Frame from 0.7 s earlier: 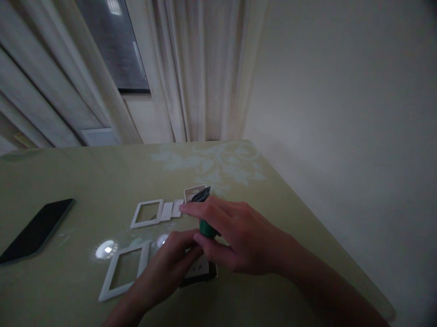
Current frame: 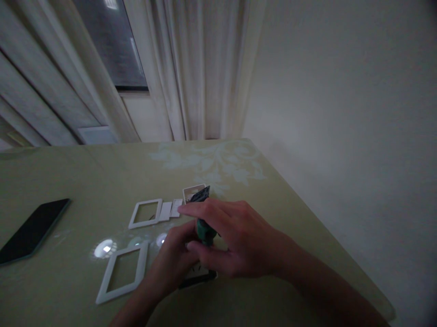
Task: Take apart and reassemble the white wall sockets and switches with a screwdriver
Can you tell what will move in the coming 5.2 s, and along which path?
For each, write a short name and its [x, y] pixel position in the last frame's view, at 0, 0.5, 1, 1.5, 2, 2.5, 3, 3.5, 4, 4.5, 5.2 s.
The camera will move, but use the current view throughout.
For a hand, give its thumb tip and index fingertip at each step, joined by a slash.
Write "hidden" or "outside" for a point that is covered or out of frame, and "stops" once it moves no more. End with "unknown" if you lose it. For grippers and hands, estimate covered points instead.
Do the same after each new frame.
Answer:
green-handled screwdriver: [206, 233] [208, 235] [211, 234] [233, 215] [230, 210] [232, 211] [222, 234] [221, 235] [227, 228] [231, 224] [226, 236]
black and white socket module: [198, 270] [197, 271] [197, 270] [200, 260] [203, 264] [203, 265] [204, 260] [201, 254] [186, 238] [165, 236] [189, 242]
white square mounting box: hidden hidden hidden [207, 262] [209, 263] [210, 267] [214, 259] [217, 255] [214, 250] [215, 247] [212, 258]
left hand: [210, 244]/[208, 250] [207, 245]/[211, 254] [209, 245]/[205, 257] [205, 276]/[214, 232] [200, 286]/[213, 244] [200, 289]/[212, 247] [207, 281]/[211, 240] [207, 273]/[211, 231] [186, 239]/[193, 221] [151, 224]/[169, 214] [180, 231]/[187, 212]
right hand: [193, 248]/[179, 213] [189, 252]/[181, 211] [191, 247]/[180, 213] [225, 210]/[226, 185] [241, 205]/[246, 211] [234, 224]/[231, 204] [218, 303]/[215, 239] [216, 291]/[210, 237] [229, 272]/[216, 220] [233, 267]/[221, 221] [211, 246]/[215, 236]

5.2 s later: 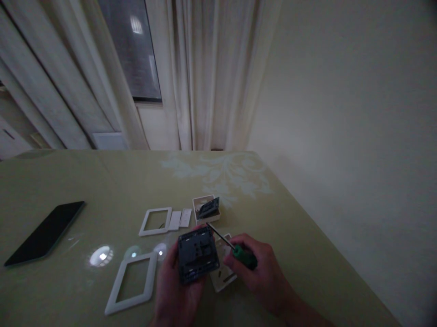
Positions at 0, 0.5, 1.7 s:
green-handled screwdriver: [236, 251] [241, 241] [242, 231]
black and white socket module: [198, 254] [211, 261] [226, 252]
left hand: [190, 242]/[196, 222] [197, 242]/[205, 235] [132, 250]/[137, 250]
right hand: [222, 260]/[225, 250] [226, 257]/[229, 251] [235, 238]/[237, 241]

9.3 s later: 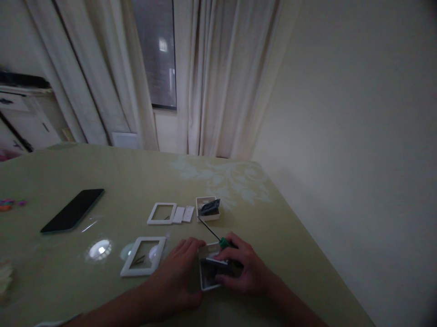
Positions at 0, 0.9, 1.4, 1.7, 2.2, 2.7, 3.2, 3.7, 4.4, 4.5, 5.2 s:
green-handled screwdriver: [223, 243] [222, 259] [226, 266] [228, 270] [240, 224] [230, 228] [226, 234] [226, 237] [221, 243] stops
black and white socket module: [220, 266] [214, 270] [212, 264] [211, 260] [207, 248] [220, 258] [214, 272] stops
white square mounting box: [214, 267] [211, 276] [210, 282] [210, 282] [210, 282] [210, 282] [207, 281] [211, 279] stops
left hand: [198, 294]/[209, 252] [192, 303]/[208, 260] [203, 308]/[208, 246] [207, 282]/[207, 240] [202, 246]/[199, 231] [207, 249]/[206, 237] [192, 313]/[206, 252] [197, 307]/[206, 254] [198, 306]/[203, 253] [199, 305]/[203, 253] [129, 261]/[146, 257]
right hand: [218, 284]/[214, 262] [219, 281]/[210, 274] unknown

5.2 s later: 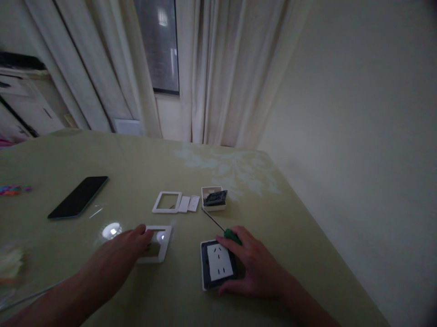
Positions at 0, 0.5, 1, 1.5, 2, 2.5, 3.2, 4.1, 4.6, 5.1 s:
green-handled screwdriver: [227, 233] [228, 232] [246, 207] [236, 203] [235, 208] [232, 211] [232, 212] [231, 216] [231, 225] [234, 224]
black and white socket module: [219, 263] [219, 263] [219, 263] [219, 263] [219, 263] [219, 263] [220, 267] [217, 264] [220, 257] [226, 254]
white square mounting box: [218, 266] [218, 266] [218, 266] [218, 266] [218, 266] [218, 266] [218, 266] [218, 266] [213, 264] [209, 262]
small metal screw: hidden hidden [194, 245] hidden hidden hidden hidden hidden [208, 257] [214, 255]
left hand: [136, 247]/[153, 243] [145, 247]/[149, 252] [185, 244]/[188, 251] [197, 262]/[211, 270] [195, 260]/[210, 268] [195, 263]/[207, 273] [202, 273]/[205, 276] [198, 291]/[209, 252] [206, 283]/[212, 239] [205, 287]/[212, 229]
right hand: [218, 302]/[216, 239] [217, 300]/[216, 238] [245, 217]/[234, 200] [244, 214]/[230, 199] [244, 218]/[229, 203] [243, 221]/[229, 206] [243, 222]/[228, 207] [240, 226]/[228, 216] [224, 300]/[220, 229] [231, 286]/[226, 232]

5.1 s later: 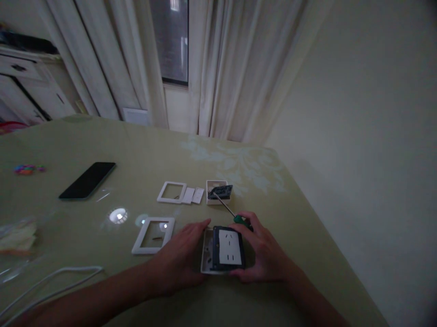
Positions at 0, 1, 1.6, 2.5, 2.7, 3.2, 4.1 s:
green-handled screwdriver: [238, 219] [242, 221] [243, 221] [248, 221] [248, 220] [250, 223] [249, 225]
black and white socket module: [228, 248] [234, 256] [235, 257] [236, 255] [236, 256] [236, 260] [237, 263]
white square mounting box: [210, 253] [216, 261] [216, 262] [216, 262] [216, 262] [215, 266] [217, 270]
small metal screw: [216, 247] [223, 255] [223, 256] [223, 255] [223, 255] [223, 259] [224, 263]
left hand: [205, 277]/[215, 222] [214, 286]/[226, 239] [214, 285]/[227, 239] [206, 284]/[226, 231] [205, 283]/[226, 230] [201, 284]/[226, 232] [204, 289]/[229, 231]
right hand: [231, 278]/[229, 226] [239, 291]/[233, 229] [238, 290]/[234, 229] [237, 290]/[238, 227] [237, 291]/[238, 227] [237, 296]/[240, 229] [239, 301]/[239, 231]

